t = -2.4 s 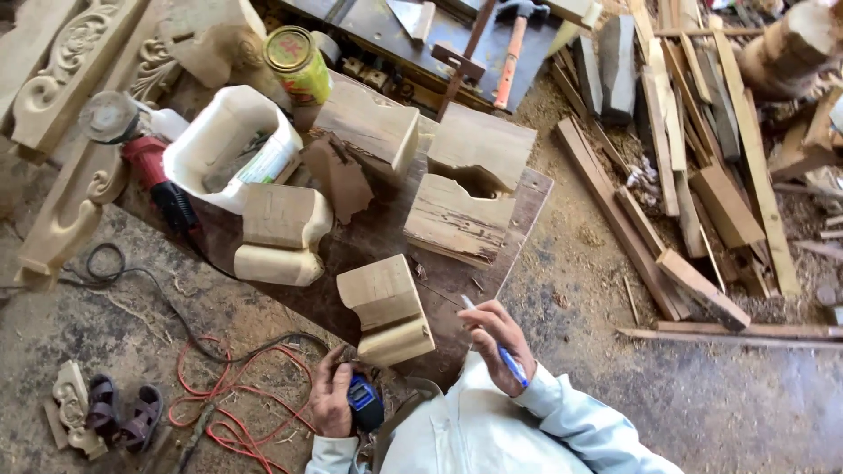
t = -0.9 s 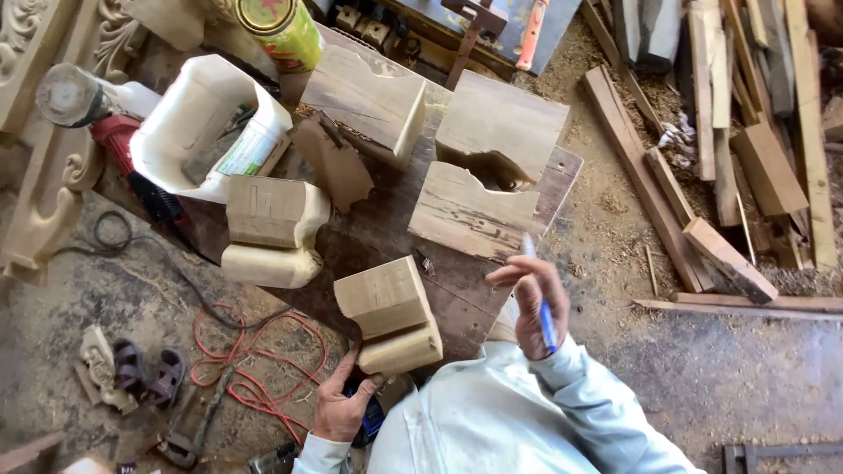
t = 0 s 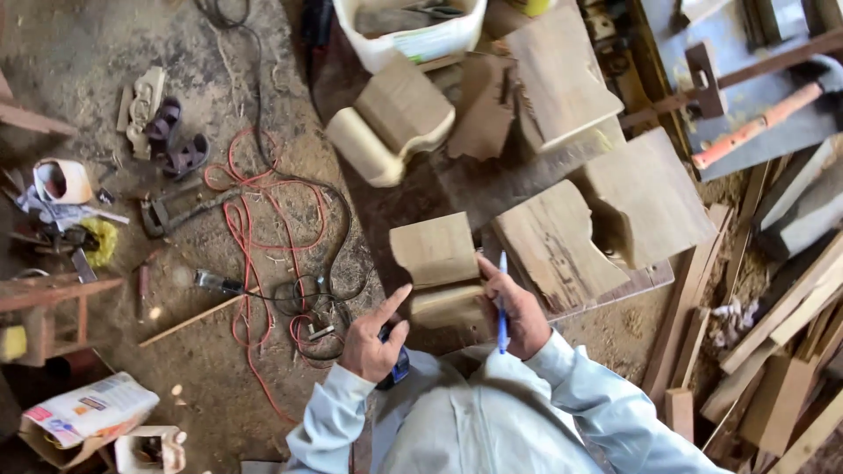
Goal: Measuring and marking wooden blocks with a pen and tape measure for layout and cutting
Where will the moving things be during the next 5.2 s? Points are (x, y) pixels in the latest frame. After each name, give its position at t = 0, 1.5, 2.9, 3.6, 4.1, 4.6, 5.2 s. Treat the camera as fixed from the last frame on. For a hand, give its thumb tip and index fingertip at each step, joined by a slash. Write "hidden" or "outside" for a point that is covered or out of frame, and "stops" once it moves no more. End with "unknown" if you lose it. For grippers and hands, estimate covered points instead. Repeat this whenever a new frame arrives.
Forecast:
blue ballpoint pen: (502, 305) (431, 286) (442, 271) (442, 266) (475, 249) (462, 244) (459, 240)
blue and black tape measure: (393, 365) (317, 372) (310, 305) (335, 296) stops
pale carved wooden block with rounded lip: (440, 270) (418, 244) stops
left hand: (402, 324)/(408, 289) (349, 337)/(350, 278) (347, 266)/(328, 282) (375, 258)/(354, 273) stops
right hand: (476, 293)/(488, 297) (414, 266)/(412, 264) (434, 257)/(432, 271) (418, 246)/(428, 264) (440, 231)/(430, 224) (418, 239)/(418, 237) (420, 240)/(420, 238)

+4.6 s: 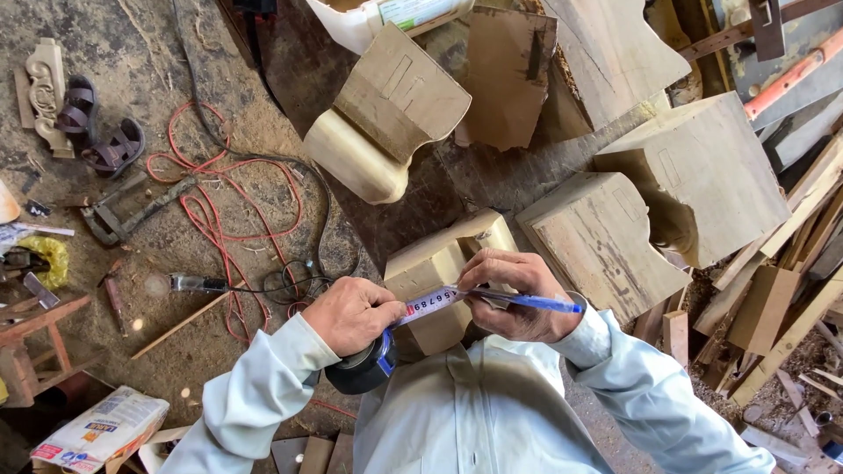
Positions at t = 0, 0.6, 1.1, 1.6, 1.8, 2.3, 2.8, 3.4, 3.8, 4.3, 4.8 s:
blue ballpoint pen: (519, 299) (512, 291) (508, 292) (497, 299) (496, 303) (495, 302) (496, 304) (473, 315) (471, 303) (465, 305) (520, 260)
right hand: (460, 296)/(460, 294) (461, 294)/(461, 293) (458, 295)/(458, 294) (455, 298)/(450, 296) (454, 302)/(448, 297) (452, 300)/(446, 294) (452, 303)/(447, 298) (426, 314)/(425, 312) (422, 307)/(427, 305) (417, 311)/(422, 308) (469, 258)/(468, 254)

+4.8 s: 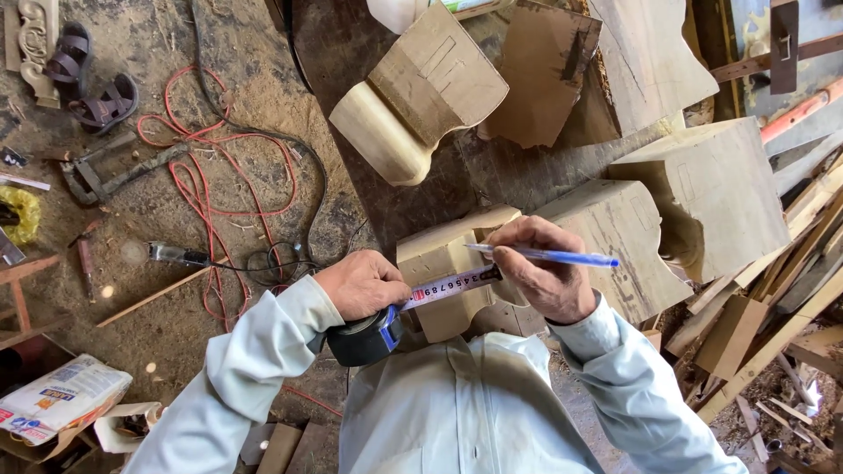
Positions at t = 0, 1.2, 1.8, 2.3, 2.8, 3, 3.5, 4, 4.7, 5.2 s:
blue ballpoint pen: (544, 254) (477, 295) (475, 295) (502, 296) (478, 295) (477, 295) (474, 299) (473, 297) (473, 302) (473, 305)
blue and black tape measure: (365, 340) (367, 341) (368, 341) (380, 386) stops
left hand: (405, 299)/(399, 311) (408, 297)/(404, 307) (409, 296)/(402, 307) (420, 335)/(414, 346) stops
right hand: (493, 247)/(492, 243) (430, 296)/(437, 292) (428, 297)/(438, 293) (445, 294)/(446, 296) (429, 296)/(435, 290) (427, 294)/(436, 290) (424, 298)/(435, 296) stops

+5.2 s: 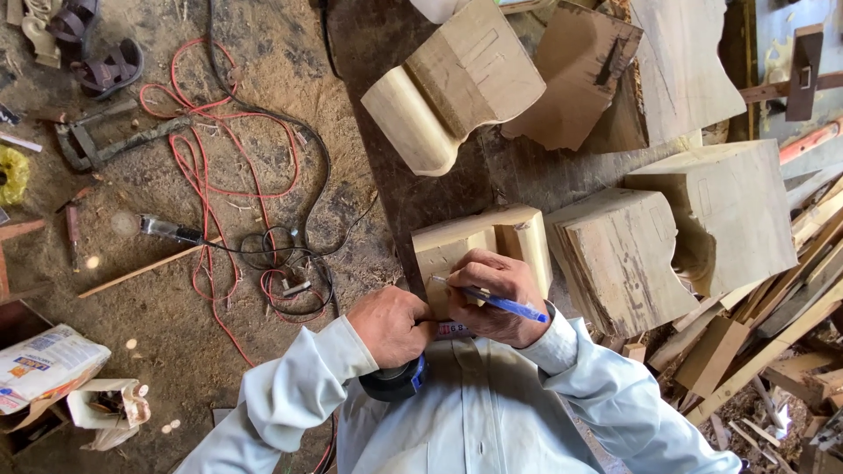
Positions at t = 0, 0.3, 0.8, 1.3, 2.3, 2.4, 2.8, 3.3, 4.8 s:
blue ballpoint pen: (491, 299) (522, 294) (538, 299) (533, 297) (536, 299) (531, 302) (532, 300) (532, 302) (604, 423)
blue and black tape measure: (393, 379) (395, 380) (396, 380) (396, 380) (396, 381) (396, 381) (396, 380) (394, 379) (368, 377)
left hand: (436, 325)/(419, 340) (432, 325)/(422, 342) (436, 322)/(416, 340) (434, 323)/(419, 340) (436, 322)/(421, 340) (437, 320)/(421, 339) (436, 322)/(429, 339) (433, 321)/(426, 338) (363, 334)/(386, 338)
right hand: (446, 285)/(450, 291) (471, 289)/(474, 290) (488, 284)/(495, 285) (488, 280)/(492, 284) (487, 286)/(492, 288) (486, 286)/(489, 289) (489, 281)/(489, 286) (487, 285)/(490, 288) (586, 383)/(614, 394)

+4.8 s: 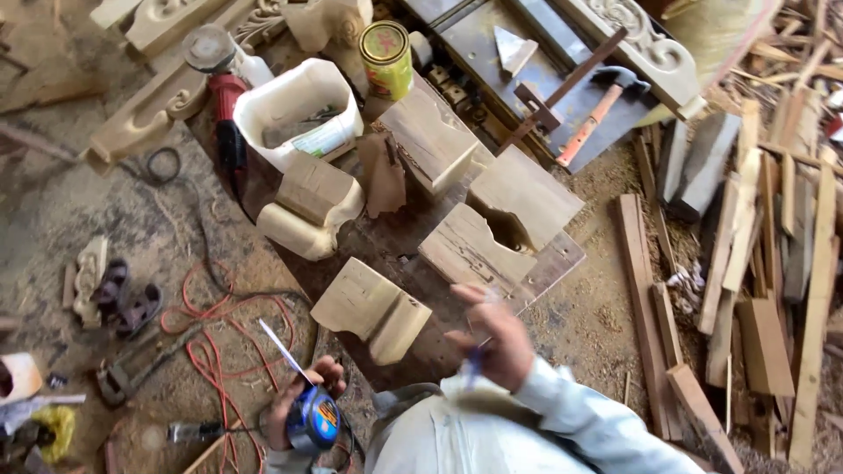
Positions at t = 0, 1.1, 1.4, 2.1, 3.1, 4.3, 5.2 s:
blue ballpoint pen: (474, 361) (577, 294) (559, 269) (534, 271) (527, 260) (548, 226) (561, 221)
blue and black tape measure: (314, 419) (488, 357) (482, 376) (462, 348) (467, 349) stops
dark-streaked wooden block with curved edge: (474, 257) (505, 293) (501, 292) (499, 306) (499, 298) (508, 289) (507, 292)
left hand: (300, 382)/(320, 381) (472, 311)/(461, 291) (473, 330)/(465, 309) (466, 299)/(455, 316) (464, 299)/(457, 318) (466, 307)/(460, 326) (463, 299)/(459, 324)
right hand: (447, 335)/(469, 334) (551, 305)/(566, 290) (537, 275)/(552, 267) (509, 263)/(520, 273) (505, 249)/(520, 263) (542, 232)/(535, 240) (535, 218)/(512, 218)

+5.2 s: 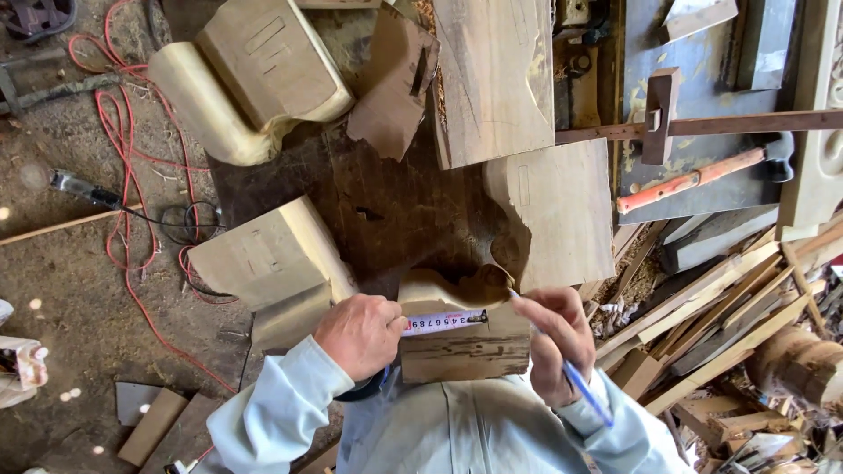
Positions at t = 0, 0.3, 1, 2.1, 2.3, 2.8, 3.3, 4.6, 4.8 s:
blue ballpoint pen: (569, 369) (535, 345) (517, 331) (499, 332) (503, 329) (472, 348) (468, 354) (460, 350) (460, 351)
right hand: (543, 334)/(516, 305) (475, 328)/(472, 321) (462, 318)/(462, 316) (447, 323)/(453, 323) (449, 318)/(452, 318) (420, 335)/(424, 334) (417, 336)/(422, 336) (411, 333)/(415, 332) (412, 335)/(414, 332)

